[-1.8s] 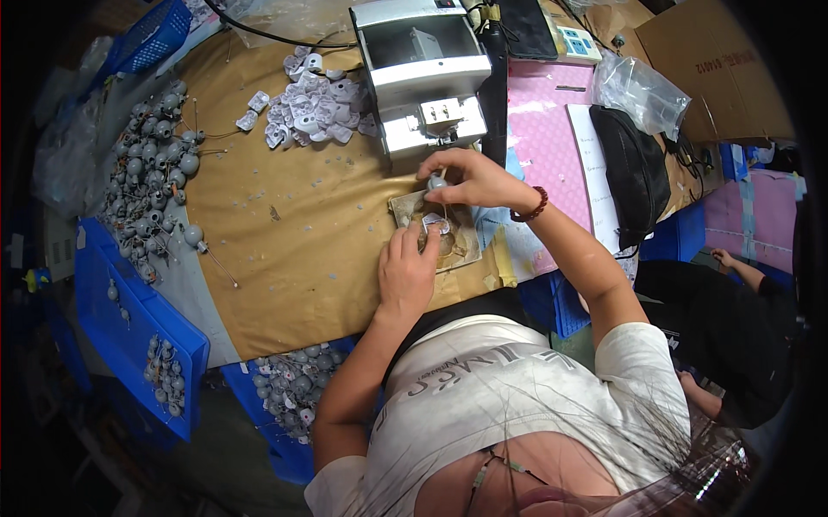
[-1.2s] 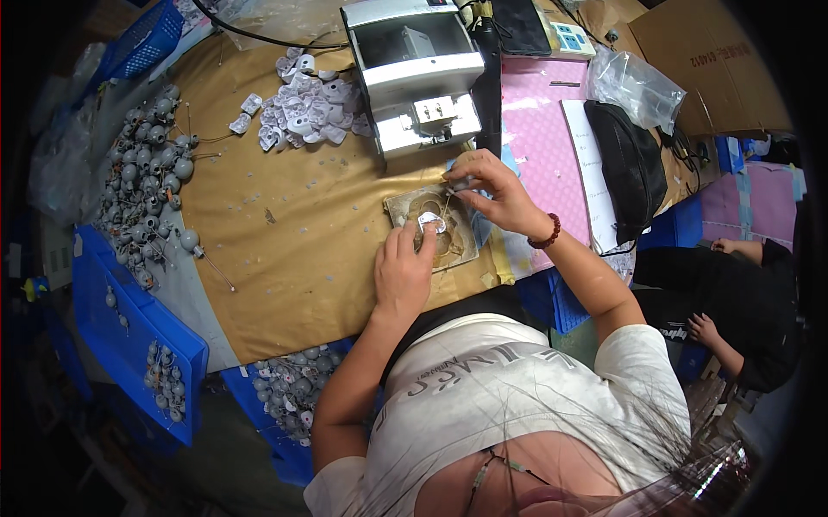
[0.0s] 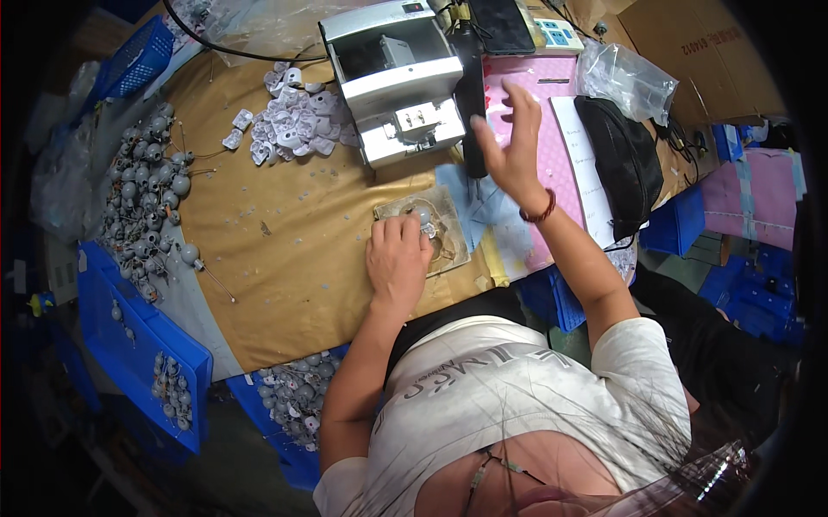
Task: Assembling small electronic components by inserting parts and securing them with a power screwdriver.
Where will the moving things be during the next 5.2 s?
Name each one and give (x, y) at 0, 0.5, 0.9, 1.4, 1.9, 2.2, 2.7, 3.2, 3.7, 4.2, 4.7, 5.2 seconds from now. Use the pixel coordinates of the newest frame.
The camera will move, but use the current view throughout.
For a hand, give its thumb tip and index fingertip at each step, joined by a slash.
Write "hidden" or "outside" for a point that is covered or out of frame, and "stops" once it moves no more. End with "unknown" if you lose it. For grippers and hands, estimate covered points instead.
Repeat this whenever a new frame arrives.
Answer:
black power screwdriver: (471, 103) (565, 58) (408, 36) (453, 143) (463, 161) (469, 205) (457, 206) (478, 104) (472, 101) stops
left hand: (422, 240)/(415, 216) (421, 240)/(416, 218) (422, 239)/(415, 218) (422, 238)/(413, 224) (422, 239)/(412, 231) (421, 240)/(410, 227) (421, 237)/(412, 222) (420, 240)/(410, 221) (416, 240)/(409, 224) (418, 242)/(414, 222) (419, 244)/(411, 224) (302, 328)/(292, 316)
right hand: (468, 127)/(490, 92) (467, 85)/(495, 26) (373, 82)/(384, 41) (404, 208)/(406, 129) (408, 216)/(411, 148) (413, 241)/(412, 207) (410, 252)/(405, 211) (480, 137)/(497, 103) (416, 208)/(418, 206) (416, 189)/(417, 193) (418, 188)/(413, 188) (491, 115)/(489, 110)

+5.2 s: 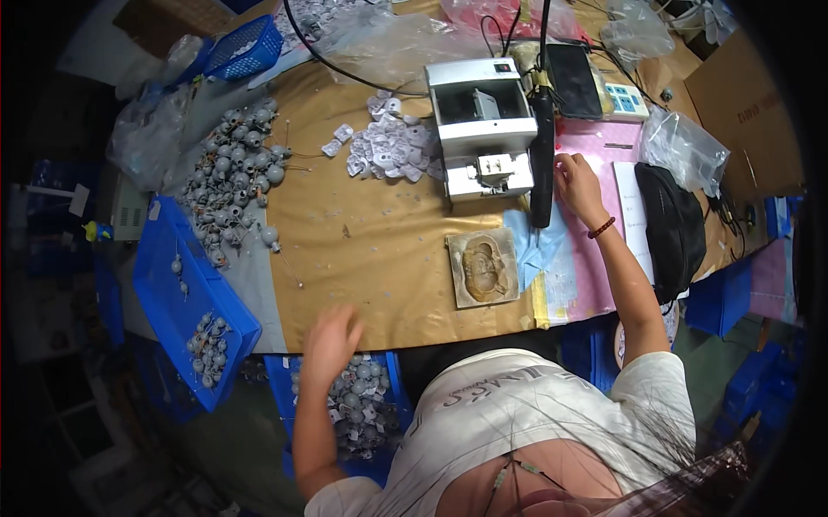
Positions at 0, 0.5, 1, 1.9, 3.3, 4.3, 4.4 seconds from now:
white plastic housing: hidden (423, 225) (475, 278) (483, 261) stops
grey ball part with wire: (269, 235) (269, 235) (269, 235) (273, 235) (468, 289) (490, 243) (487, 250)
small red plastic insert: hidden hidden (521, 233) (485, 266) hidden hidden hidden
left hand: (357, 325)/(351, 313) (415, 236)/(417, 223) (472, 293)/(473, 283) (283, 236)/(266, 225) (478, 298)/(468, 276) (472, 289)/(478, 269) (472, 288)/(478, 269)
right hand: (558, 170)/(557, 165) (560, 173)/(560, 168) (522, 244)/(522, 236) (492, 273)/(488, 260) (498, 280)/(487, 268) (493, 255)/(489, 239) (489, 259)/(488, 248)

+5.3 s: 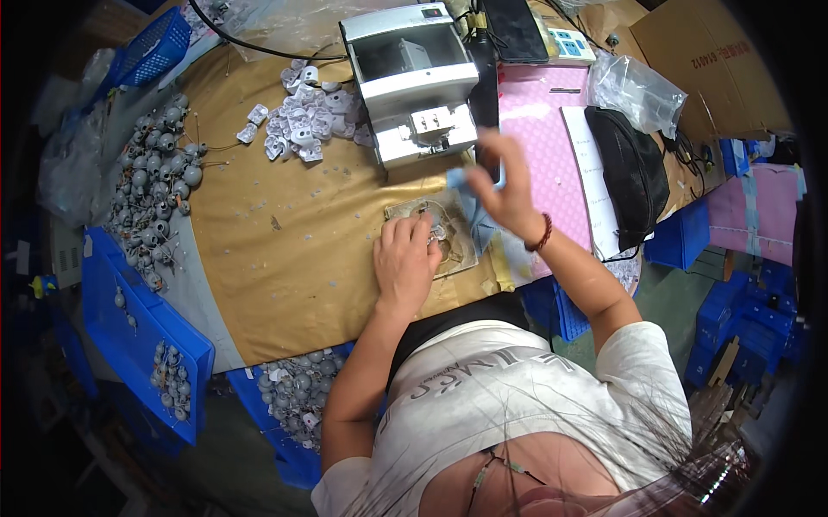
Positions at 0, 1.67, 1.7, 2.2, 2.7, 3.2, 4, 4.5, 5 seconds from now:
black power screwdriver: (485, 103) (483, 152) (483, 152) (492, 183) (488, 222) (520, 99) (490, 104) stops
left hand: (430, 246)/(428, 219) (430, 240)/(428, 217) (430, 240)/(428, 217) (432, 240)/(428, 220) (434, 243)/(431, 215) (431, 240)/(421, 215) (430, 243)/(423, 224) (322, 397)/(313, 379) (324, 159)/(310, 145)
right hand: (459, 174)/(476, 133) (426, 204)/(433, 139) (426, 205)/(434, 140) (432, 225)/(435, 171) (432, 265)/(431, 237) (491, 111)/(502, 99) (423, 197)/(419, 194) (507, 109)/(506, 102) (508, 125)/(510, 121)

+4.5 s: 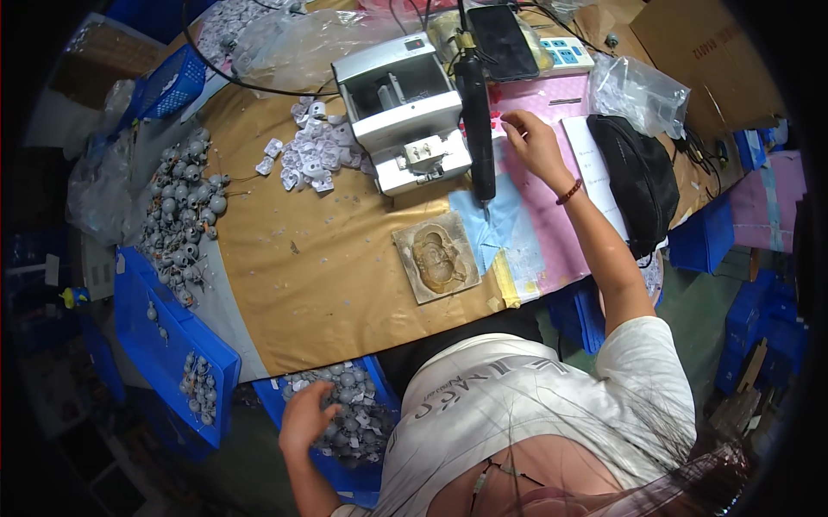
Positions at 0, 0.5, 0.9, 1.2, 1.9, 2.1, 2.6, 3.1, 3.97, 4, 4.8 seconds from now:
white plastic housing: hidden (327, 179) (433, 258) (433, 254) (439, 252) (437, 253) hidden hidden (433, 253) stops
grey ball part with wire: hidden hidden hidden hidden hidden (231, 204) (314, 299) (347, 331) (430, 296) (430, 295) hidden
small red plastic insert: hidden hidden (484, 206) (440, 253) (433, 255) (431, 256) (431, 256) (431, 256) (431, 256) (431, 256) hidden
tangle of wired grey ball parts: hidden hidden hidden hidden hidden hidden (270, 239) (293, 244) stops
left hand: (337, 405)/(329, 388) (336, 187)/(321, 175) (427, 273)/(428, 264) (436, 266)/(432, 251) (238, 206)/(220, 192) (238, 206)/(222, 197) (323, 310)/(306, 288) (347, 345)/(339, 316) (440, 300)/(437, 284) (441, 301)/(437, 283) (423, 292)/(423, 263)
right hand: (503, 127)/(502, 120) (508, 143)/(510, 138) (484, 214)/(488, 208) (451, 257)/(454, 250) (460, 265)/(444, 254) (458, 252)/(449, 237) (419, 260)/(413, 255) (414, 282)/(400, 260) (453, 273)/(440, 260) stops

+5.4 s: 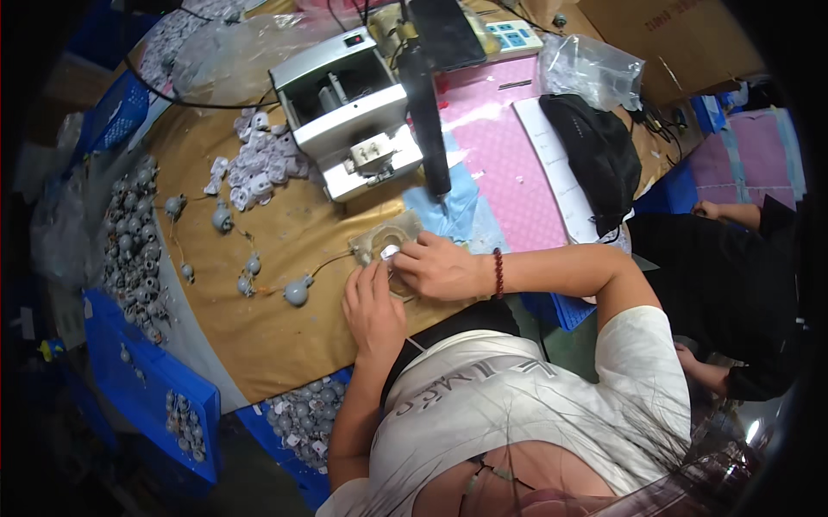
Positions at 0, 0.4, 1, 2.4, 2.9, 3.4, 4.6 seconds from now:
grey ball part with wire: hidden hidden hidden (446, 235) (439, 227) (400, 237) (394, 243)
left hand: (384, 297)/(382, 264) (387, 286)/(384, 264) (391, 286)/(388, 263) (394, 284)/(389, 259) stops
right hand: (412, 283)/(410, 274) (412, 274)/(392, 260) (419, 269)/(393, 255) (437, 255)/(431, 236) (436, 240)/(414, 225) (411, 249)/(392, 221) (404, 254)/(398, 231)

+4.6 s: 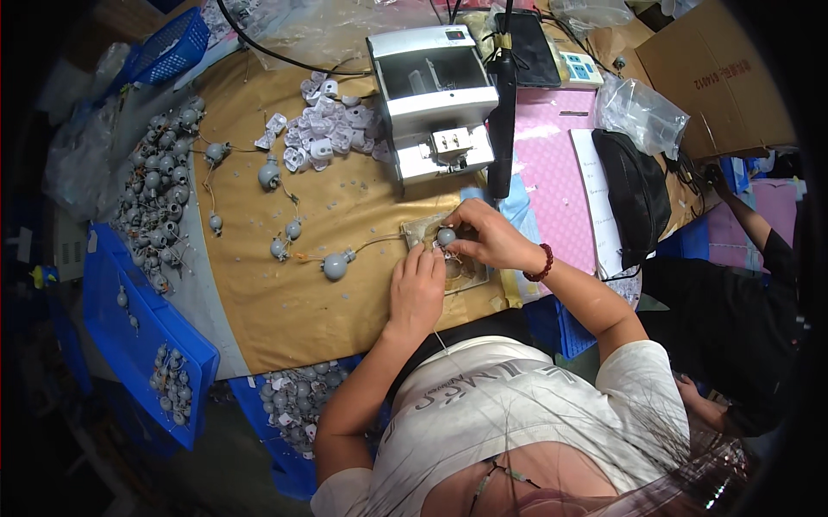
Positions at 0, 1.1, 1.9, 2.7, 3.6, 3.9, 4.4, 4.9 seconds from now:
black power screwdriver: (503, 124) (570, 78) (508, 159) (514, 226) (509, 132) (499, 131) stops
white plastic housing: (442, 249) (452, 249) hidden hidden (443, 253) (443, 252) (440, 252) (351, 336)
grey ball part with wire: (445, 237) (447, 236) hidden hidden (447, 238) (447, 242) (444, 238) (362, 320)
left hand: (438, 273)/(437, 255) (442, 256)/(440, 235) (441, 257)/(438, 232) (440, 258)/(439, 237) (444, 257)/(439, 237) (442, 258)/(435, 240) (441, 258)/(434, 239) (362, 335)/(354, 316)
right hand: (453, 249)/(452, 226) (495, 96)/(520, 47) (448, 209)/(461, 144) (450, 269)/(454, 238) (507, 160)/(526, 125) (449, 232)/(447, 224) (442, 215)/(445, 213) (527, 155)/(521, 152)

